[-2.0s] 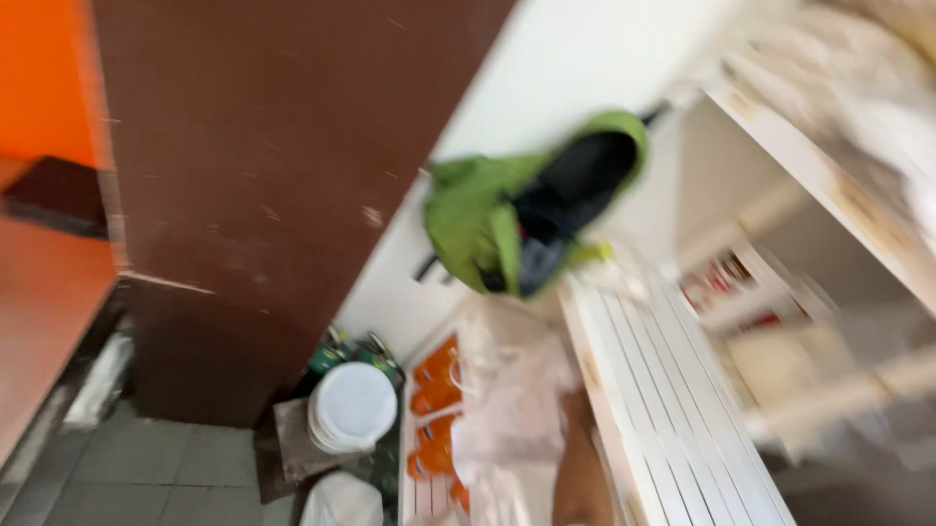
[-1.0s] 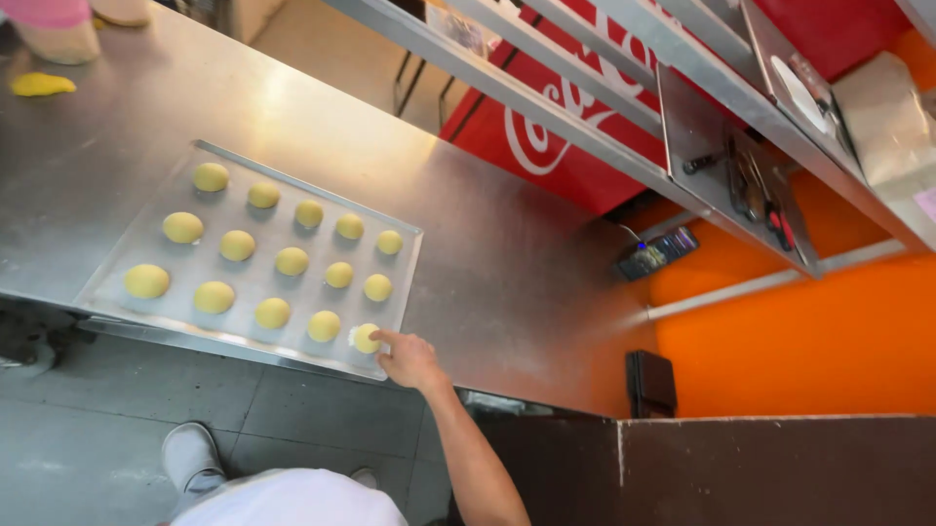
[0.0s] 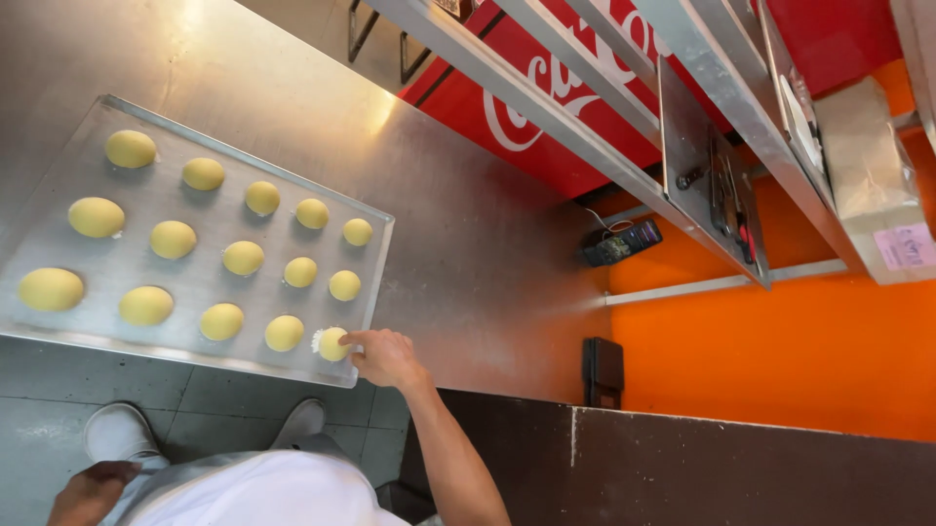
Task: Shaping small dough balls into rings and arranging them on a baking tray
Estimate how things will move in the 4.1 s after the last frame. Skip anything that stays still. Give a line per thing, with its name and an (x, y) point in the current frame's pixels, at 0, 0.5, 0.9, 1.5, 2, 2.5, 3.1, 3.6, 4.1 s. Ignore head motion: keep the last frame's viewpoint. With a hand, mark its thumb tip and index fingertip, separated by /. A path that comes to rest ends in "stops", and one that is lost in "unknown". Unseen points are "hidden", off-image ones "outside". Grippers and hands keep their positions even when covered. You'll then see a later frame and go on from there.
pale yellow dough piece: (333, 343) (340, 337) (340, 334) (344, 336) (341, 322) (376, 332) (373, 305) (363, 330) (379, 325)
left hand: (134, 463)/(138, 468) (193, 420)/(190, 419) (257, 349)/(268, 370) (256, 347)/(270, 369) (286, 398)/(292, 398) (364, 350)/(372, 331) (358, 300)/(363, 293) (348, 341)/(353, 317) (360, 322)/(372, 306)
right hand: (357, 353)/(342, 341) (367, 346)/(346, 335) (367, 349)/(342, 337) (369, 363)/(341, 335) (345, 346)/(344, 336) (393, 329)/(370, 316) (366, 321)/(373, 313) (358, 336)/(357, 328) (370, 339)/(373, 333)

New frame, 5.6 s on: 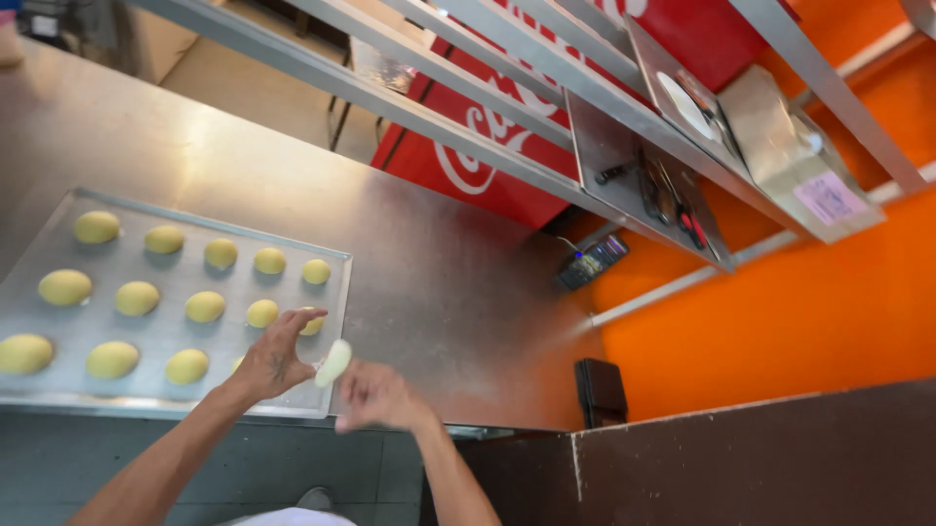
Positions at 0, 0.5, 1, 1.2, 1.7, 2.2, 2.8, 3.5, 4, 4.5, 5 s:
pale yellow dough piece: (333, 364) (315, 361) (308, 358) (297, 372) (347, 363) (343, 387) (271, 393) (293, 381) (314, 362) (300, 372) (347, 378)
left hand: (329, 370)/(326, 314) (319, 345)/(297, 272) (278, 370)/(311, 292) (301, 345)/(319, 266) (343, 390)/(334, 310) (361, 360)/(328, 273) (269, 398)/(277, 309) (266, 378)/(279, 329) (271, 375)/(298, 355) (222, 364)/(250, 347) (305, 366)/(312, 355)
right hand: (338, 427)/(348, 401) (315, 438)/(314, 413) (305, 395)/(315, 379) (273, 459)/(282, 440) (367, 382)/(373, 364) (368, 462)/(369, 449) (265, 437)/(267, 404) (289, 414)/(292, 386) (301, 379)/(305, 350) (289, 388)/(298, 355) (372, 377)/(351, 373)

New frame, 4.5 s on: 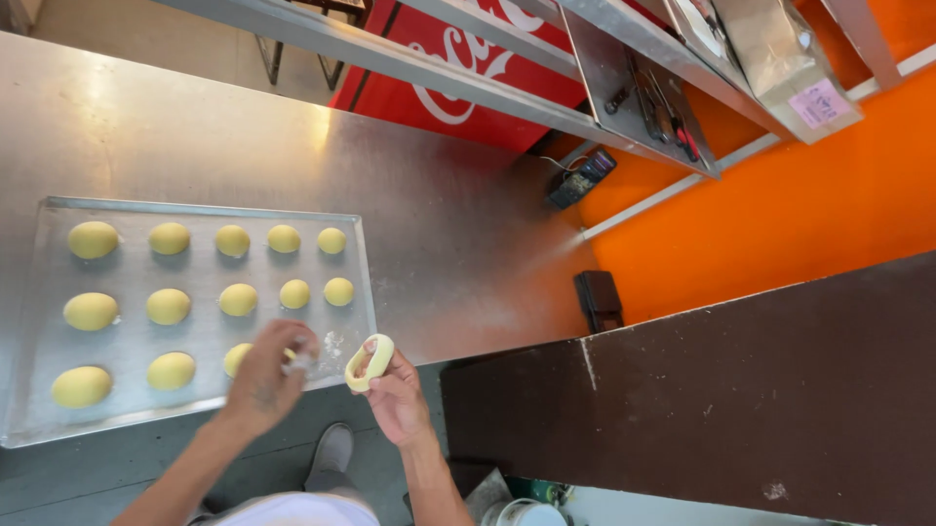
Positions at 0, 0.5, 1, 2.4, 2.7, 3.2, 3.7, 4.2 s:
pale yellow dough piece: (369, 362) (415, 359) (351, 344) (341, 339) (344, 338) (337, 340) stops
left hand: (291, 371)/(314, 350) (377, 358)/(380, 346) (283, 352)/(278, 340) (337, 339)/(331, 323) (341, 330)/(342, 303) (337, 369)/(337, 345) (255, 395)/(238, 364) (239, 392)/(236, 358)
right hand: (369, 382)/(365, 349) (442, 355)/(423, 356) (351, 356)/(348, 338) (360, 353)/(352, 337) (364, 351)/(356, 332) (355, 302)/(336, 284) (347, 296)/(330, 283) (346, 295)/(326, 284)

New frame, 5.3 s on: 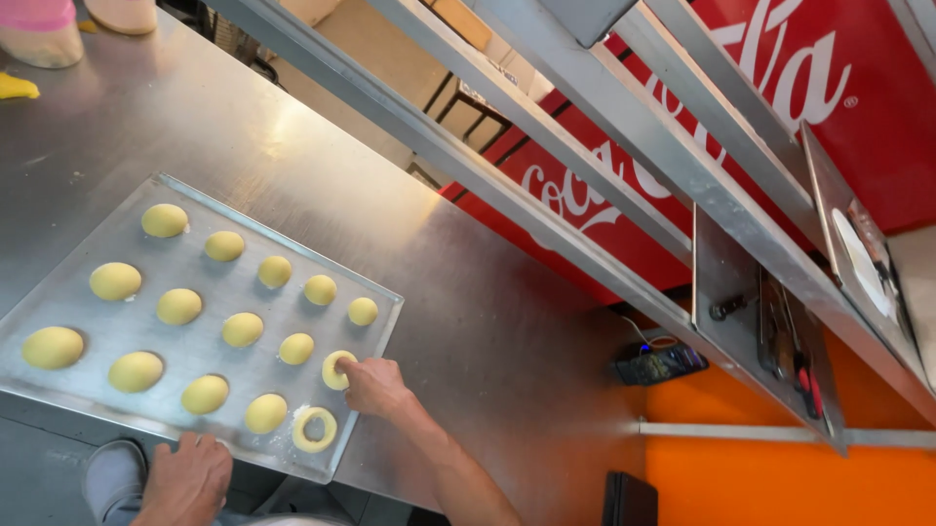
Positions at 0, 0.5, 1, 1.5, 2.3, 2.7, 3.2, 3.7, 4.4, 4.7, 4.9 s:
pale yellow dough piece: (339, 370) (334, 369) (305, 390) (385, 423) (382, 392) (396, 415) (392, 396) (369, 388) (385, 426) (373, 417) (363, 409)
left hand: (222, 497)/(218, 462) (208, 475)/(211, 488) (263, 408)/(275, 368) (376, 429)/(379, 409) (366, 389)/(387, 380) (384, 412)/(404, 403) (377, 400)/(385, 385) (361, 383)/(372, 376) (373, 420)/(380, 411) (359, 403)/(363, 400) (347, 394)/(354, 388)
right hand: (357, 390)/(344, 372) (348, 414)/(333, 368) (313, 394)/(299, 383) (396, 433)/(383, 413) (374, 418)/(381, 394) (389, 434)/(392, 423) (374, 418)/(384, 392) (359, 413)/(374, 386) (382, 455)/(374, 430) (375, 432)/(370, 419) (362, 434)/(360, 412)

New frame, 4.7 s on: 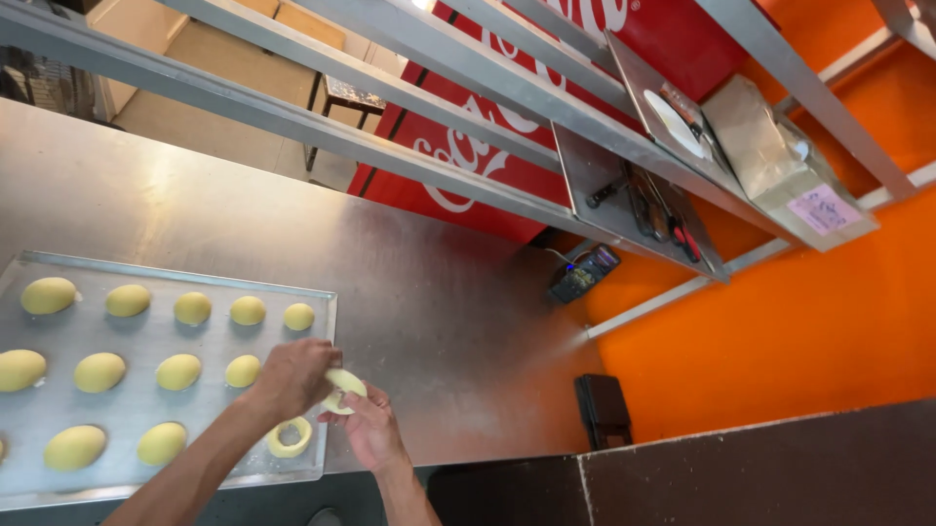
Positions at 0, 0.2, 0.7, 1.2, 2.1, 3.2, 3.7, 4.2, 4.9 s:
pale yellow dough piece: (342, 390) (328, 384) (354, 381) (342, 375) (304, 401) (235, 419) (260, 412) (327, 400) (258, 416)
left hand: (324, 381)/(327, 377) (309, 377)/(313, 369) (339, 391)/(360, 355) (322, 372)/(328, 361) (323, 384)/(305, 301) (233, 458)/(235, 331) (281, 385)/(249, 280) (340, 425)/(304, 331) (257, 449)/(278, 327)
right hand: (345, 395)/(337, 387) (332, 397)/(324, 382) (364, 401)/(356, 372) (347, 385)/(335, 373) (318, 484)/(329, 459) (256, 440)/(256, 428) (268, 506)/(266, 486) (343, 417)/(310, 376) (264, 439)/(258, 401)

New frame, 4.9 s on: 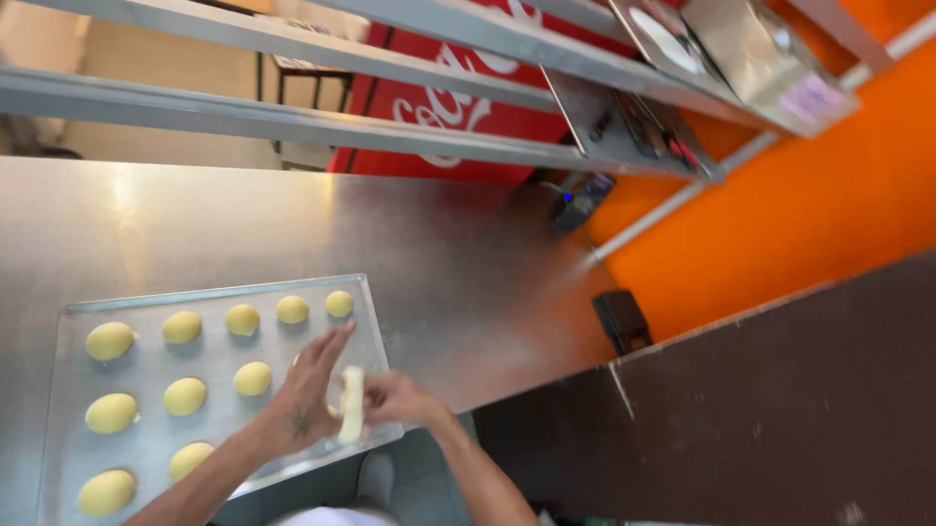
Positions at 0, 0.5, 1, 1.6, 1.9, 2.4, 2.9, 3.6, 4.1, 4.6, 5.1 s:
pale yellow dough piece: (351, 405) (354, 399) (378, 379) (397, 365) (393, 348) (402, 326) (384, 341) (375, 366) (370, 361) (348, 352) (352, 357)
left hand: (361, 432)/(348, 325) (369, 369)/(322, 291) (365, 406)/(342, 341) (326, 381)/(325, 364) (368, 381)/(384, 364) (385, 356)/(394, 347) (364, 369)/(373, 356) (355, 382)/(358, 376) (354, 377)/(343, 362) (297, 396)/(291, 378) (342, 353)/(342, 343)
right hand: (360, 423)/(343, 392) (390, 471)/(389, 454) (413, 399)/(382, 369) (434, 359)/(408, 361) (426, 341)/(395, 340) (432, 316)/(402, 318) (413, 332)/(379, 328) (406, 365)/(372, 355) (371, 354)/(357, 355) (358, 370)/(349, 353) (368, 379)/(360, 365)

